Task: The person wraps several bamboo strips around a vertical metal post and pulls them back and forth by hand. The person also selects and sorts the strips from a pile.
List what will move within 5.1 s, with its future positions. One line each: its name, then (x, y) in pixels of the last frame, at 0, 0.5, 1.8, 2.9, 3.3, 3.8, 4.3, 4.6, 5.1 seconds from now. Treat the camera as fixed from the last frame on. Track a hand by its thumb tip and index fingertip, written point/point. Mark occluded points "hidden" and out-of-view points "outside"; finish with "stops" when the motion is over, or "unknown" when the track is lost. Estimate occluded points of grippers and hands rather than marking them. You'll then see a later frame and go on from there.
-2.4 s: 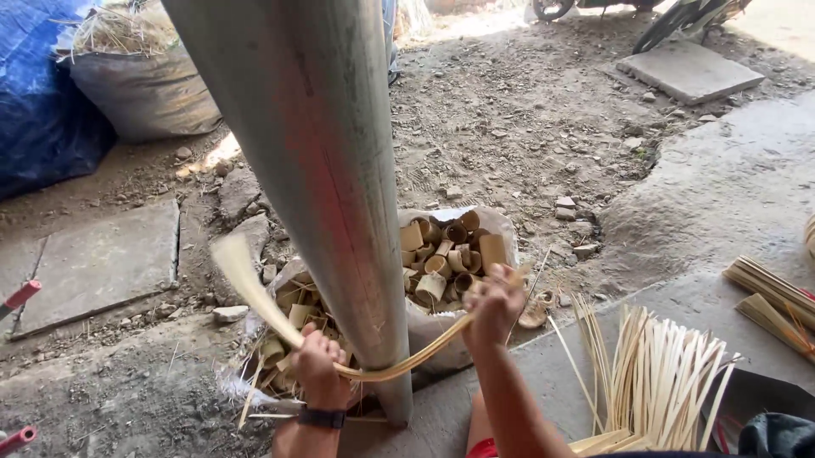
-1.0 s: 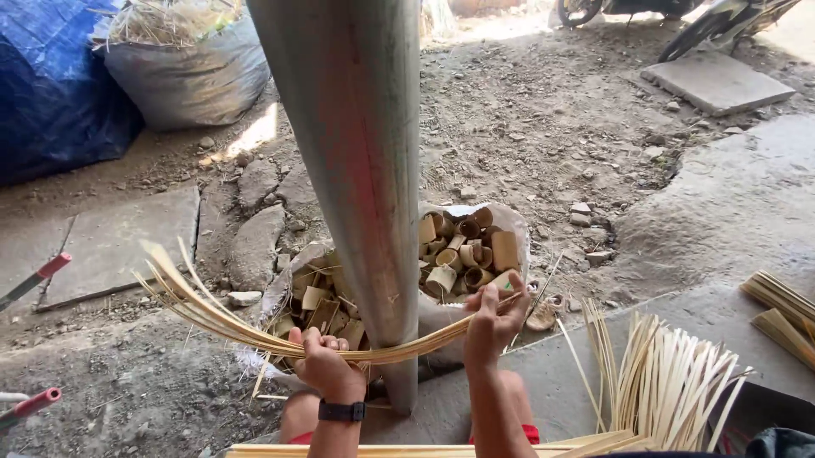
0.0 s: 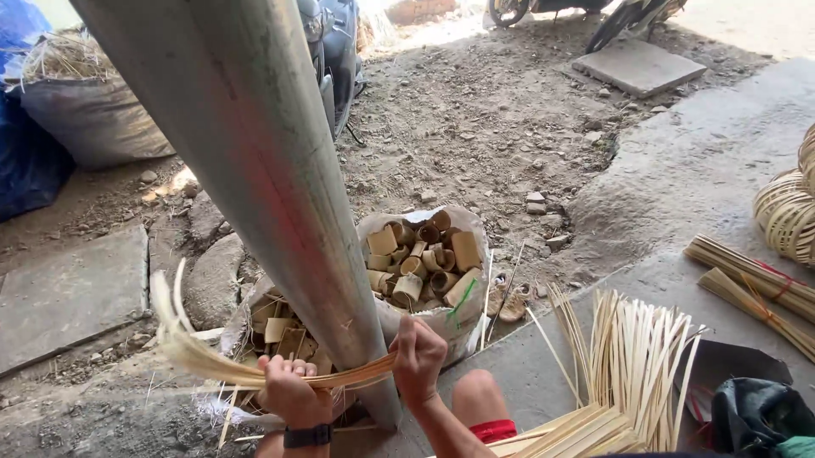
bunch of thin bamboo strips: (248, 375) (287, 338) (471, 264) (652, 373) hidden hidden hidden hidden hidden
bunch of thin bamboo strips: hidden hidden hidden hidden hidden (400, 440) (394, 437) (383, 422) (425, 331)
left hand: (285, 356)/(271, 351) (299, 320)/(303, 314) outside/(551, 390) unknown
right hand: (408, 317)/(397, 349) (390, 310)/(381, 288) (583, 413)/(579, 409) (670, 404)/(675, 405) (549, 400)/(546, 391) outside outside/(420, 457) outside/(422, 457) outside/(415, 449)

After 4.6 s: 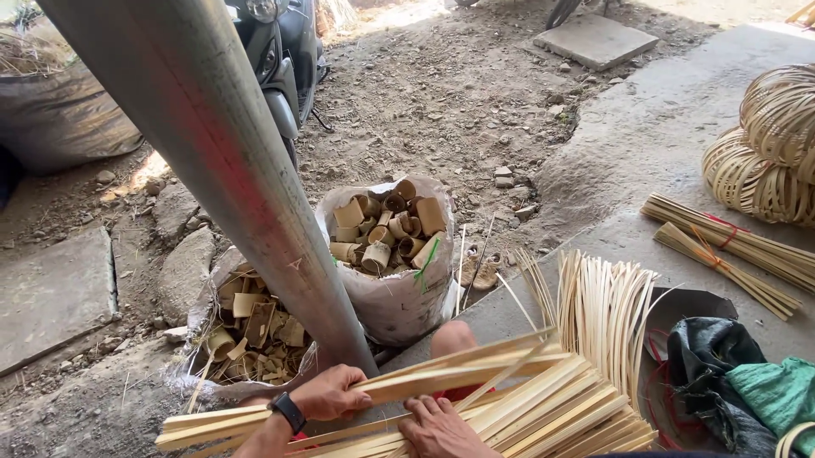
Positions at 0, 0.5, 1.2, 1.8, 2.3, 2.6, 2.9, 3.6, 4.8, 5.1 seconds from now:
bunch of thin bamboo strips: (367, 391) (398, 292) (506, 244) (413, 265) (398, 283) (400, 279) (401, 274) stops
left hand: (371, 400)/(363, 401) (382, 321)/(382, 327) (433, 322)/(437, 297) (413, 337)/(431, 349) (405, 341)/(413, 351) (407, 350)/(411, 353) (408, 350)/(411, 355) (408, 346)/(412, 351) (400, 346)/(406, 353) (402, 348)/(405, 349)
right hand: (409, 441)/(407, 423) (408, 442)/(400, 417) (434, 323)/(420, 332) (404, 277)/(399, 285) (399, 313)/(401, 318) (406, 312)/(406, 312) (426, 296)/(428, 298) (409, 307)/(405, 314) (406, 313)/(406, 312) (407, 315)/(408, 312)

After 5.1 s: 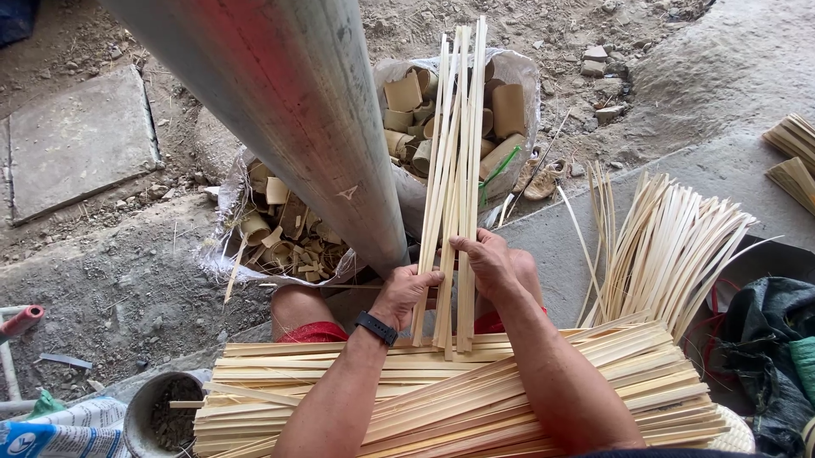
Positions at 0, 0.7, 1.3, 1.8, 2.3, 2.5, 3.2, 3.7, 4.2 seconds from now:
left hand: (442, 272)/(444, 272) (436, 274)/(438, 271) (445, 277)/(442, 275) (437, 272)/(437, 274) (444, 275)/(439, 279) (434, 265)/(433, 278) (431, 271)/(431, 270) (473, 306)/(434, 263) (461, 301)/(474, 308)

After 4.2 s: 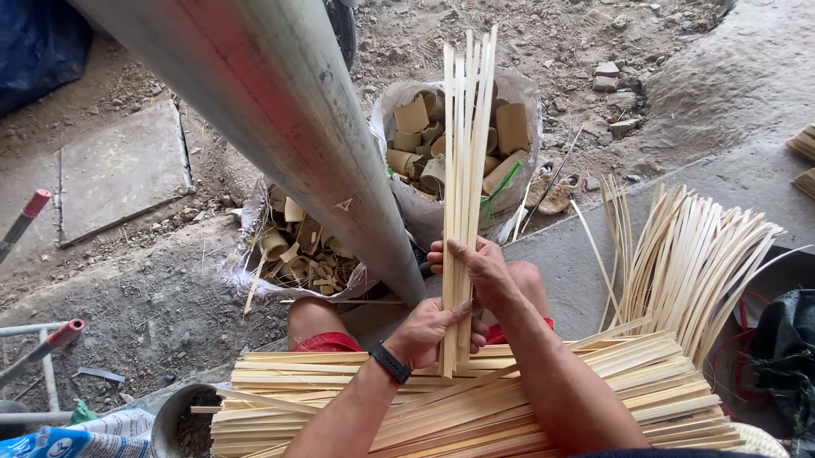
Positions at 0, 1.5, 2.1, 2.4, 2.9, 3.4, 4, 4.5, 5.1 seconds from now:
bunch of thin bamboo strips: (463, 201) (587, 195) (577, 184) (573, 186) (421, 210) (417, 219) (545, 192) (450, 151) (542, 182)
left hand: (463, 301)/(476, 309) (517, 343)/(530, 358) (364, 290)/(389, 283) (317, 224)/(336, 218) (336, 221)/(347, 205) (341, 221)/(353, 210) (296, 272)/(317, 262) (328, 235)/(327, 223) (303, 237)/(307, 249)
right hand: (451, 239)/(443, 240) (577, 191)/(561, 170) (560, 176)/(572, 160) (553, 177)/(570, 158) (378, 112)/(368, 108) (324, 120)/(316, 125) (527, 182)/(547, 162) (436, 116)/(435, 109) (501, 174)/(519, 163)

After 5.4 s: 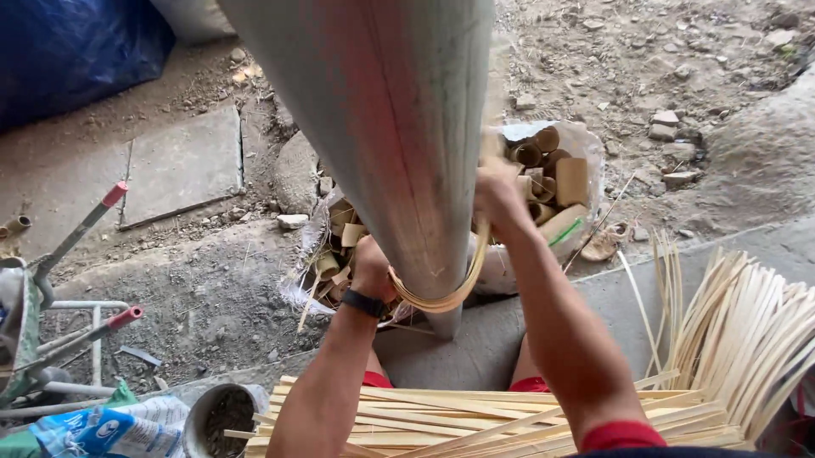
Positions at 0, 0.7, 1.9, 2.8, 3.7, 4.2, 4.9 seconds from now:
bunch of thin bamboo strips: (484, 210) (530, 253) (460, 286) (432, 296) (400, 292) (412, 311) (362, 266)
left hand: (394, 230)/(397, 231) (373, 247)/(371, 241) (381, 243)/(385, 241) (365, 254)/(362, 264) (357, 248)/(353, 255) (388, 245)/(388, 246) (372, 252)/(377, 250)
right hand: (477, 169)/(470, 159) (567, 197)/(580, 188) (455, 171)/(449, 173) (505, 184)/(505, 174) (547, 167)/(552, 168) (471, 179)/(462, 191) (483, 233)/(479, 269)

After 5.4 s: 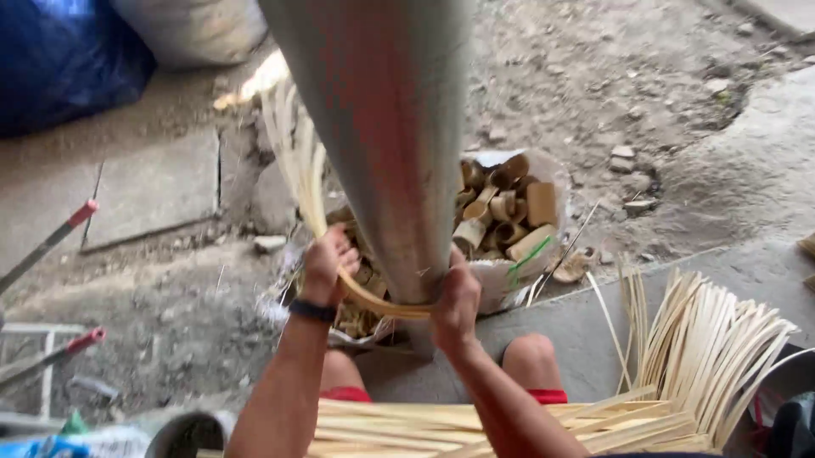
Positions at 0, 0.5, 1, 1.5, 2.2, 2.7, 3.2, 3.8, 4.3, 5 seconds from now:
bunch of thin bamboo strips: (323, 242) (381, 286) (287, 233) (397, 338) (733, 373) (703, 380) hidden hidden hidden hidden
bunch of flat bamboo strips: hidden hidden hidden hidden hidden hidden (452, 389) (431, 379) (446, 356) (442, 377)
left hand: (343, 228)/(340, 236) (396, 224)/(398, 233) (315, 224)/(316, 231) (614, 447)/(594, 388) (440, 419)/(427, 412) (410, 411)/(404, 416) (431, 407)/(429, 397) (430, 393)/(426, 390) (444, 368)/(444, 356) (429, 386)/(438, 374)
right hand: (460, 265)/(440, 239) (460, 265)/(437, 239) (451, 282)/(460, 242) (642, 385)/(641, 376) outside/(741, 449) (708, 426)/(716, 426) (701, 408)/(703, 397) outside/(480, 419) (488, 449)/(489, 416) outside

